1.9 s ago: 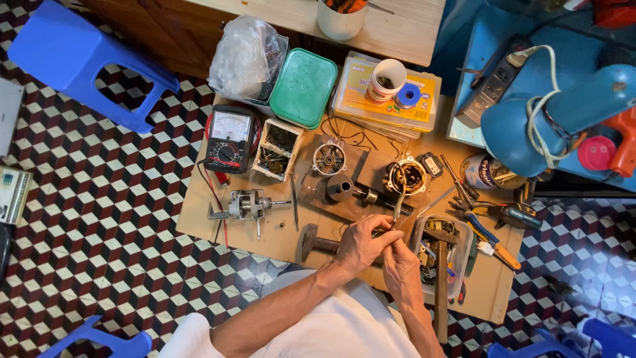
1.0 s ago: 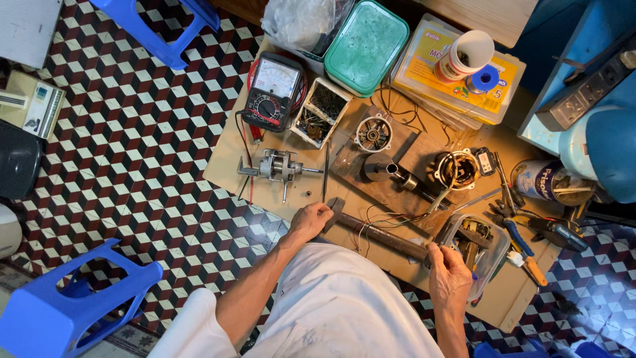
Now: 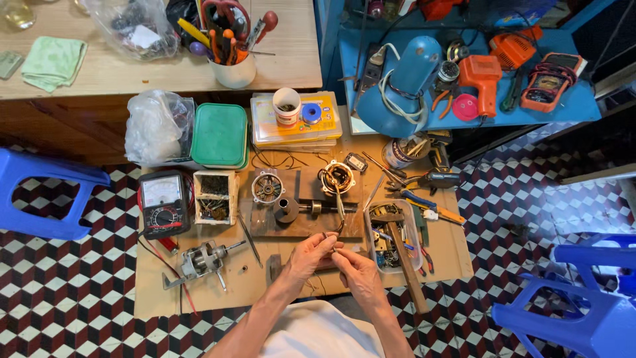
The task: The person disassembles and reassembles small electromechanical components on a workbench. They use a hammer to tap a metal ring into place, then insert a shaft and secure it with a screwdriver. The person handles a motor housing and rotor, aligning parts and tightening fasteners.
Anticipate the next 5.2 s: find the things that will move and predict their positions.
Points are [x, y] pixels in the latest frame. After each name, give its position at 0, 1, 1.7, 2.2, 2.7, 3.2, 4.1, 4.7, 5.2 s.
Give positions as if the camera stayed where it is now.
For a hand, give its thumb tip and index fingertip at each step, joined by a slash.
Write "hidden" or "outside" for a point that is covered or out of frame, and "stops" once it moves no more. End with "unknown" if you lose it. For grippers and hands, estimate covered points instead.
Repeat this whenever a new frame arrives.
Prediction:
round motor end cap: [266, 188] [266, 188] [266, 188] [266, 188] [266, 188] [266, 188] [256, 193] [226, 190] [252, 207]
thin metal rod: [329, 249] [325, 241] [315, 240] [310, 226] stops
left hand: [330, 239]/[338, 240] [315, 231]/[320, 232] [294, 233]/[300, 237] [232, 273]/[243, 274] [245, 287]/[245, 283] [245, 286]/[236, 278] [248, 200]/[244, 202] [215, 206]/[214, 203] [241, 215]/[240, 213]
right hand: [338, 256]/[331, 253] [344, 248]/[336, 242] [336, 245]/[331, 246] [327, 228]/[325, 232] [329, 251]/[337, 243] [333, 262]/[340, 252] [338, 268]/[347, 260] [329, 259]/[337, 251] [330, 263]/[337, 256]

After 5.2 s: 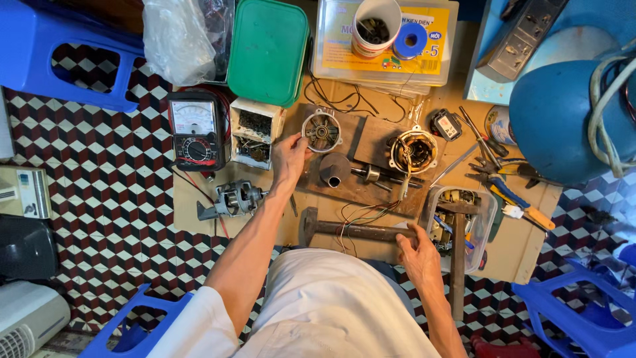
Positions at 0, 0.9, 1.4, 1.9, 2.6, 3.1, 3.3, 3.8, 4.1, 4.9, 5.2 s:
small metal bushing: [286, 205] [286, 205] [286, 205] [286, 205] [286, 205] [286, 205] [286, 205] [286, 205] [287, 205] [444, 214] [485, 194]
round motor end cap: [321, 131] [341, 124] stops
left hand: [306, 138]/[305, 132] [335, 174]/[330, 163] [311, 184]/[309, 174] [342, 230]/[335, 217] [352, 253]/[341, 238] [342, 246]/[333, 232] [312, 239]/[306, 227] [273, 218]/[271, 213] [295, 206]/[287, 194] [433, 218]/[436, 192] [473, 199]/[472, 170]
right hand: [399, 238]/[410, 226] [404, 253]/[412, 242] [472, 270]/[476, 263] [496, 246]/[506, 243] [491, 216]/[490, 216] [490, 223]/[488, 219] [501, 228]/[512, 213] [426, 233]/[435, 217] [409, 264]/[417, 247] [455, 219]/[448, 206] [485, 199]/[477, 184]

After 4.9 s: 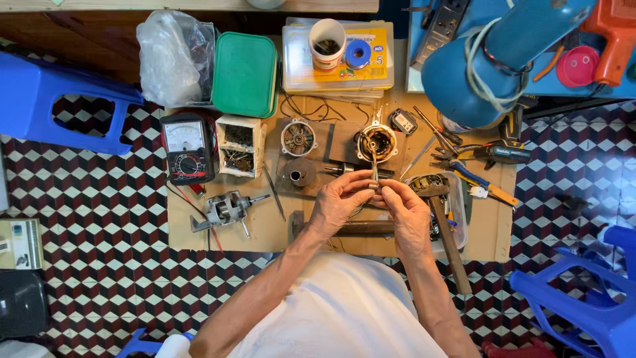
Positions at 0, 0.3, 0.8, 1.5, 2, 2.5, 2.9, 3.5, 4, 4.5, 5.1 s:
small metal bushing: [374, 186] [403, 162] [424, 135] [425, 127] [423, 128] [418, 130] [420, 130] [417, 129] [422, 131] [424, 134] [387, 165]
left hand: [369, 193]/[371, 172] [395, 171]/[393, 150] [415, 147]/[411, 124] [417, 141]/[415, 110] [414, 141]/[409, 112] [405, 143]/[404, 131] [406, 145]/[404, 135] [405, 145]/[404, 138] [407, 147]/[405, 135] [414, 147]/[410, 135] [381, 176]/[376, 167]
right hand: [387, 191]/[382, 182] [407, 170]/[401, 161] [422, 148]/[416, 141] [423, 140]/[415, 134] [420, 143]/[414, 136] [423, 143]/[416, 136] [419, 143]/[417, 135] [417, 143]/[418, 131] [416, 142]/[416, 134] [422, 144]/[416, 137] [422, 169]/[413, 164]

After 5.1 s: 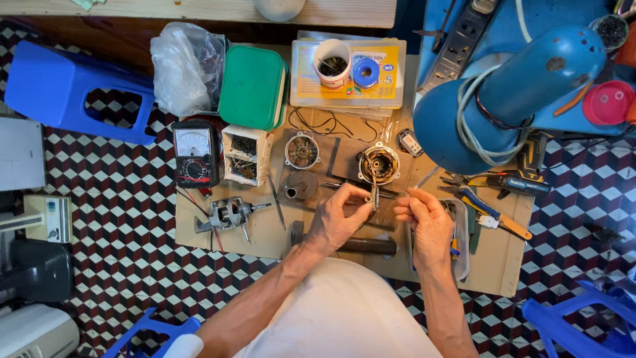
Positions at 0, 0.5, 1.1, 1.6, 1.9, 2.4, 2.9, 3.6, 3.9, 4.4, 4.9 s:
rotor with steel shaft: [348, 186] [348, 186] [348, 186] [348, 186] [350, 187] [329, 200] [307, 238] [421, 243] [429, 218] [423, 199] [412, 193]
small metal bushing: [369, 199] [308, 213] [303, 215] [294, 225] [282, 236] [278, 236] [270, 220] [367, 210] [390, 202] [405, 189] [397, 184]
left hand: [369, 205]/[365, 194] [302, 216]/[309, 209] [294, 216]/[303, 214] [284, 226]/[290, 226] [271, 239]/[279, 236] [268, 236]/[277, 233] [259, 222]/[269, 213] [355, 210]/[364, 202] [378, 205]/[389, 194] [392, 192]/[395, 173] [387, 188]/[389, 170]
right hand: [415, 199]/[407, 192] [411, 213]/[393, 224] [382, 237]/[367, 241] [338, 208]/[336, 208] [353, 182]/[349, 194] [336, 197]/[333, 197] [310, 244]/[312, 232] [431, 256]/[430, 240] [429, 227]/[434, 212] [423, 207]/[425, 193] [415, 199]/[416, 190]

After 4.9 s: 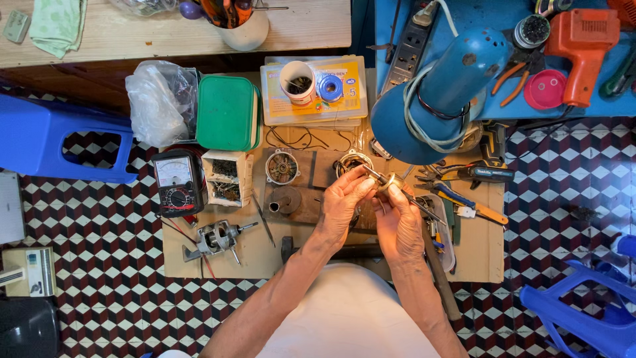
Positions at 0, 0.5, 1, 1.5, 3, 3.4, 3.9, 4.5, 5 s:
rotor with steel shaft: [392, 185] [385, 189] [396, 220] [408, 247] [422, 267] [342, 247] [280, 211] [328, 234] [358, 255]
left hand: [368, 183]/[369, 168] [361, 186]/[361, 171] [324, 205]/[328, 194] [354, 217]/[360, 213] [381, 241]/[393, 249] [285, 229]/[281, 222] [294, 219]/[274, 193] [300, 266]/[288, 264] [299, 260]/[289, 262]
right hand: [395, 190]/[395, 182] [389, 193]/[386, 183] [399, 219]/[392, 205] [403, 245]/[400, 226] [417, 257]/[431, 243] [334, 246]/[353, 223] [284, 216]/[287, 194] [326, 234]/[338, 215] [353, 253]/[367, 235]

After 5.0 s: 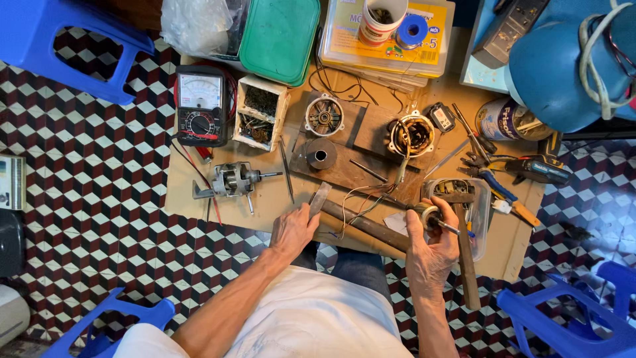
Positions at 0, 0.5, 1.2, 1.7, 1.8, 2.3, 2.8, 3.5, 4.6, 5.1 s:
rotor with steel shaft: [429, 217] [420, 217] [377, 166] [402, 167] [416, 174] [405, 166] [412, 173] [467, 171] [465, 146] [469, 155]
hammer with dark handle: [360, 222] [374, 200] [364, 198] [377, 205] [376, 205] [379, 207] [379, 207] [407, 216] stops
left hand: [318, 216]/[306, 216] [343, 180]/[332, 178] [345, 185]/[344, 186] [351, 168]/[349, 165] [351, 169]/[347, 166] [351, 173]/[350, 169] [352, 166]/[350, 159] [481, 195]/[481, 156] [476, 164]/[461, 136] [431, 167]/[427, 149]
right hand: [410, 216]/[431, 200] [400, 217]/[420, 200] [364, 165]/[380, 147] [383, 171]/[406, 153] [389, 175]/[414, 162] [386, 170]/[409, 153] [396, 173]/[412, 158] [498, 169]/[469, 169] [504, 156]/[475, 141] [468, 153]/[470, 142]

